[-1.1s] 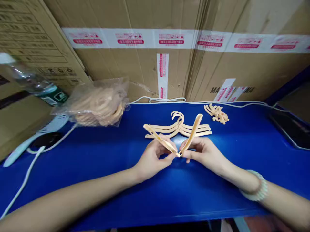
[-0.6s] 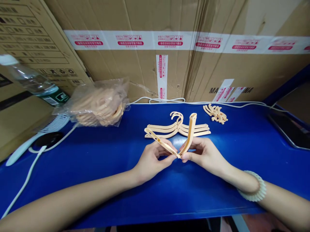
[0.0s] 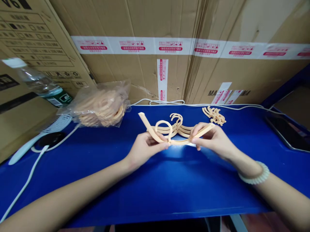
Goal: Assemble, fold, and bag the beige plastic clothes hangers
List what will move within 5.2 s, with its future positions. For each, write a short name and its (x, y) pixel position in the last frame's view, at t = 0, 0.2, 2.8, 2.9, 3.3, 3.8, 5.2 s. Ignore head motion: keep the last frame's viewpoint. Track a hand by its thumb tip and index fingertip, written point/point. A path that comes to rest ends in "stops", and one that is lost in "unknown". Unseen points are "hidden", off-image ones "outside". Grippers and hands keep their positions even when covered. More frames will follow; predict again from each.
beige folding plastic hanger: (170, 141) (174, 131) (177, 131) (177, 131) (177, 131) (179, 131) (173, 118)
beige folding plastic hanger: (177, 131) (177, 131) (177, 131) (177, 131) (177, 131) (180, 129) (174, 114)
beige folding plastic hanger: (178, 127) (178, 127) (178, 127) (178, 127) (178, 127) (181, 126) (175, 112)
beige folding plastic hanger: (179, 124) (179, 124) (179, 124) (179, 124) (179, 124) (181, 123) (176, 110)
left hand: (170, 145)/(165, 141) (161, 132)/(157, 130) (163, 140)/(166, 139) (163, 140)/(165, 139) (164, 142)/(166, 134) (173, 151)/(169, 130) (162, 133)/(160, 118)
right hand: (189, 142)/(192, 139) (197, 138)/(196, 134) unknown

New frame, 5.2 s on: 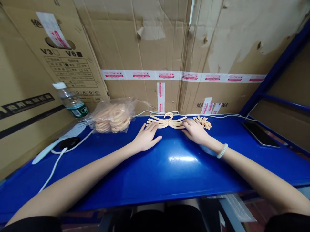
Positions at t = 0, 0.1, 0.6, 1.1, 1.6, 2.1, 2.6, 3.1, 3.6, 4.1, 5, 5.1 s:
small beige hanger end hook: hidden hidden hidden hidden hidden (208, 116) (195, 122) (198, 125) (198, 126) (197, 126) (201, 121) (203, 121)
left hand: (161, 136)/(159, 125) (159, 137)/(159, 127) (156, 137)/(157, 129) (157, 139)/(157, 128) (157, 139)/(158, 128) (157, 137)/(158, 126) (152, 132)/(156, 131) (151, 134)/(157, 133) (151, 134)/(156, 134) (151, 134)/(156, 134) (153, 133)/(157, 131) (152, 132)/(156, 131)
right hand: (183, 129)/(181, 125) (185, 131)/(184, 130) (204, 118)/(202, 120) (202, 124)/(201, 120) (201, 121)/(200, 121) (210, 110)/(209, 109) (194, 121)/(195, 121) (190, 127)/(192, 127) (191, 128)/(193, 128) (189, 130)/(192, 129) (192, 123)/(193, 122) (197, 119)/(195, 120)

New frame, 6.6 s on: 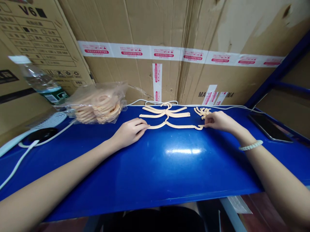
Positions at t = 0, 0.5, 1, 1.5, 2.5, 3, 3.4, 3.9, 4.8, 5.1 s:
left hand: (146, 129)/(150, 129) (146, 128)/(150, 128) (143, 125)/(146, 124) (140, 119)/(139, 124) (144, 127)/(143, 129) (141, 122)/(136, 129) (142, 122)/(144, 113) (144, 120)/(146, 119) (145, 118)/(139, 118) (144, 120)/(136, 120)
right hand: (207, 125)/(207, 126) (205, 125)/(206, 125) (205, 114)/(208, 113) (209, 108)/(210, 113) (211, 106)/(210, 110) (219, 103)/(218, 105) (212, 112)/(210, 111) (207, 116)/(207, 115) (211, 101)/(210, 104) (200, 111)/(200, 111)

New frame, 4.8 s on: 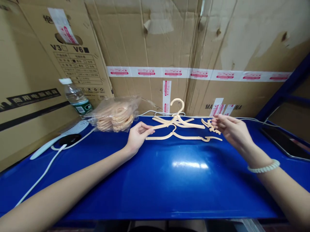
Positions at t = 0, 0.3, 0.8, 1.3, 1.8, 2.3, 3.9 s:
beige folding plastic hanger: (173, 122) (174, 121) (173, 122) (173, 122) (174, 123) (175, 123) (173, 135)
small beige hanger end hook: (216, 118) (215, 114) (209, 123) (209, 124) (210, 123) (216, 119) (211, 140)
left hand: (155, 129)/(149, 129) (154, 130)/(147, 130) (152, 131)/(145, 131) (152, 131)/(145, 131) (153, 131)/(146, 131) (154, 132)/(148, 133) (151, 140)/(149, 141)
right hand: (217, 115)/(216, 117) (206, 124)/(207, 123) (203, 129)/(205, 127) (205, 128)/(207, 128) (202, 128)/(207, 129) (204, 125)/(210, 127) (212, 141)/(213, 140)

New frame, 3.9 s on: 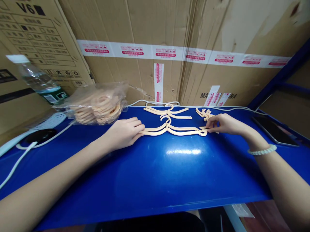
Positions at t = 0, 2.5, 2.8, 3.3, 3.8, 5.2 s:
left hand: (143, 131)/(140, 133) (150, 134)/(153, 125) (147, 128)/(149, 124) (146, 129)/(150, 128) (146, 129)/(149, 129) (148, 133)/(151, 132)
right hand: (207, 131)/(208, 130) (217, 159)/(212, 156) (203, 116)/(199, 116) (197, 120)/(190, 118) (194, 124)/(187, 117) (203, 130)/(203, 127)

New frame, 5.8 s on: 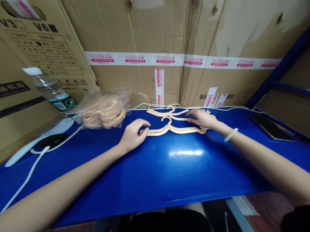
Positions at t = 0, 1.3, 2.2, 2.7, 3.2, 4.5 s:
small beige hanger end hook: hidden hidden (208, 110) (201, 114) (206, 116) (206, 114)
left hand: (147, 127)/(150, 127) (154, 132)/(161, 128) (153, 132)/(160, 128) stops
right hand: (189, 120)/(186, 117) (211, 111)/(210, 111) (210, 108)/(210, 109) (204, 111)/(202, 112) (198, 119)/(200, 121) (196, 122)/(200, 122)

